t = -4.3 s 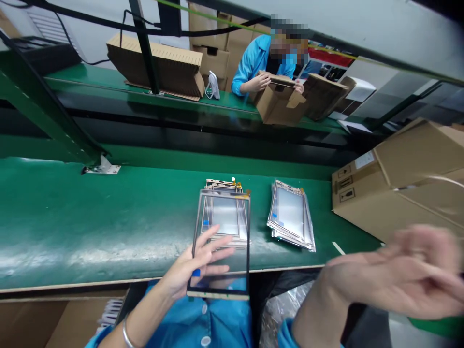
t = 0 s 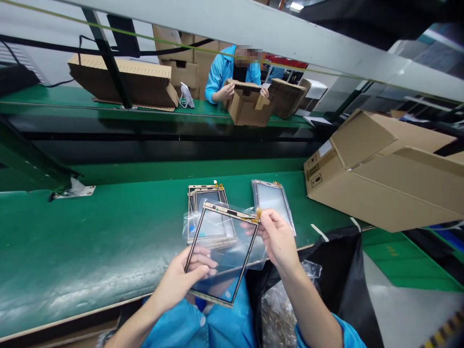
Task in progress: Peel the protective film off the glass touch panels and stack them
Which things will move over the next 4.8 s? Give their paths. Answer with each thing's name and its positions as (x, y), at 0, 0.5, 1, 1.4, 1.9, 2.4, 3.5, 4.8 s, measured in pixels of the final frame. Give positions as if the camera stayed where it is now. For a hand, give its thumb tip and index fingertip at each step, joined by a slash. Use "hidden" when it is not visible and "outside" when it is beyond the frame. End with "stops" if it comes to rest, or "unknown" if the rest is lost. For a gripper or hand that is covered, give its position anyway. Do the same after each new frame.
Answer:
glass touch panel: (222, 254) (211, 259) (214, 260) (217, 261) (213, 276) (203, 291) (188, 282) (197, 241)
clear protective film: (221, 242) (223, 262) hidden hidden hidden hidden hidden hidden
tan adhesive backing strip: hidden hidden hidden hidden (230, 229) (235, 252) (298, 233) hidden
left hand: (211, 267)/(207, 254) (202, 269)/(197, 249) unknown
right hand: (264, 212)/(262, 220) (239, 238)/(239, 243) unknown

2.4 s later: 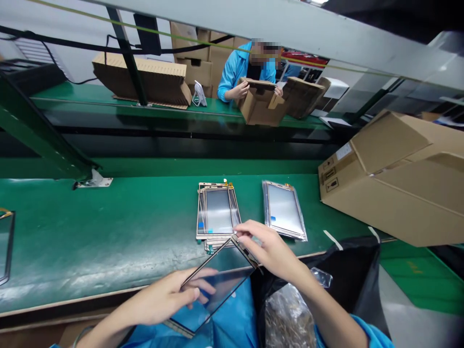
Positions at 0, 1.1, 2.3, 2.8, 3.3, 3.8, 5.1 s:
glass touch panel: (212, 285) (197, 275) (207, 237) (211, 229) (218, 242) (200, 226) (121, 206)
tan adhesive backing strip: (245, 250) (315, 237) hidden hidden hidden hidden hidden
tan adhesive backing strip: hidden hidden (198, 280) (213, 277) (215, 273) (245, 258) hidden
left hand: (203, 290)/(218, 271) (192, 272)/(205, 257) (200, 240)/(201, 221) (199, 237)/(201, 216) (202, 239)/(213, 228) (192, 238)/(190, 216) (120, 211)/(110, 201)
right hand: (244, 235)/(236, 236) (322, 246)/(325, 246) (326, 302)/(325, 308) (242, 271)/(240, 274) (234, 252)/(235, 262) (247, 268)/(245, 266) unknown

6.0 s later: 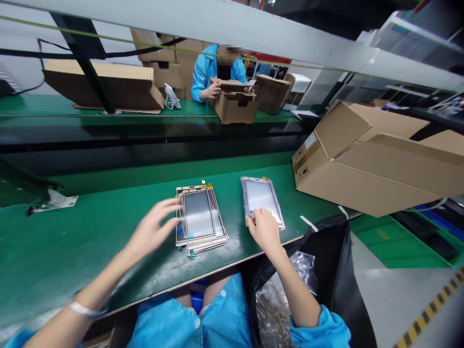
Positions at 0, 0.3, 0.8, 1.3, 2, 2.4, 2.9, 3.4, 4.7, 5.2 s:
glass touch panel: (262, 201) (262, 201) (262, 201) (262, 201) (260, 202) (259, 203) (266, 197) (255, 206) (269, 280) (242, 288)
clear protective film: (262, 201) (258, 198) (273, 192) hidden hidden hidden hidden hidden hidden hidden
clear protective film: hidden hidden hidden hidden hidden hidden hidden (255, 206) (248, 236) (398, 307)
left hand: (175, 221)/(180, 212) (255, 210)/(254, 207) (248, 209)/(245, 207) (247, 201)/(244, 199) (251, 184)/(247, 181) (245, 176)/(241, 175) (262, 162)/(260, 162) (250, 186)/(250, 185) (238, 266)/(233, 267) unknown
right hand: (250, 216)/(251, 222) (257, 206)/(261, 213) (301, 187)/(294, 190) unknown

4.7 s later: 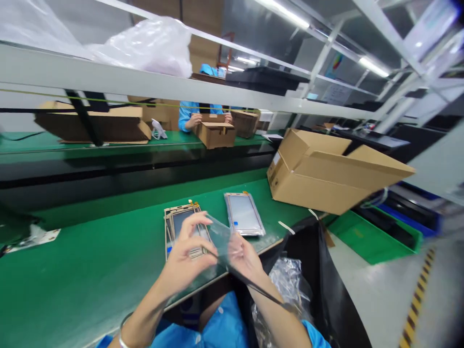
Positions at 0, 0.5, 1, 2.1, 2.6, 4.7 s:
glass touch panel: (243, 266) (229, 280) (216, 292) (172, 300) (169, 307) (171, 244)
clear protective film: (231, 242) (360, 287) (284, 279) hidden hidden hidden
right hand: (236, 230)/(240, 243) (337, 266)/(331, 263) (278, 254)/(278, 259) (200, 247)/(194, 247) (200, 255)/(201, 262) (292, 295)/(296, 302)

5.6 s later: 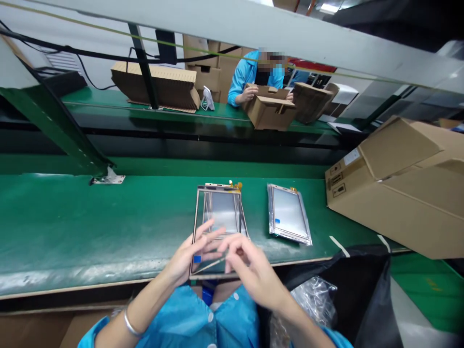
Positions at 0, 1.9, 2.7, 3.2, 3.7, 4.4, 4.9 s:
glass touch panel: (218, 233) (1, 256) stops
glass touch panel: (223, 211) (223, 211) (219, 224) (206, 266) (198, 295) (199, 282) (205, 281)
right hand: (229, 246)/(229, 255) (256, 243)/(251, 237) (255, 212)/(241, 214) (245, 225)/(240, 234) (237, 240)/(235, 247) (302, 237)/(304, 237) (248, 259)/(249, 263)

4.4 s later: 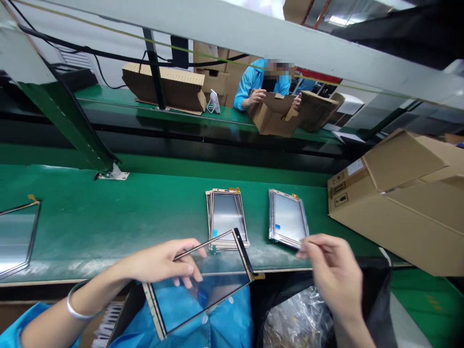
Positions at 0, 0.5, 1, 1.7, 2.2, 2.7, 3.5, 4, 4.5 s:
glass touch panel: (199, 281) (205, 281) (205, 262) (206, 219) (205, 219) (203, 226) (173, 209) hidden hidden
tan adhesive backing strip: hidden (242, 271) (252, 264) hidden hidden hidden hidden hidden hidden
tan adhesive backing strip: hidden hidden hidden (212, 262) (217, 260) (298, 222) hidden hidden hidden
left hand: (199, 268)/(206, 261) (192, 281)/(206, 279) (202, 247)/(209, 238) (194, 220)/(201, 208) (200, 225)/(203, 212) (198, 232)/(197, 214) (177, 223)/(169, 206) unknown
right hand: (304, 243)/(307, 243) (249, 261)/(249, 266) (266, 296)/(266, 302) (273, 275)/(265, 271) (234, 266)/(231, 274) (277, 247)/(280, 246) (255, 312)/(255, 325) (317, 299)/(316, 301) (276, 234)/(275, 236)

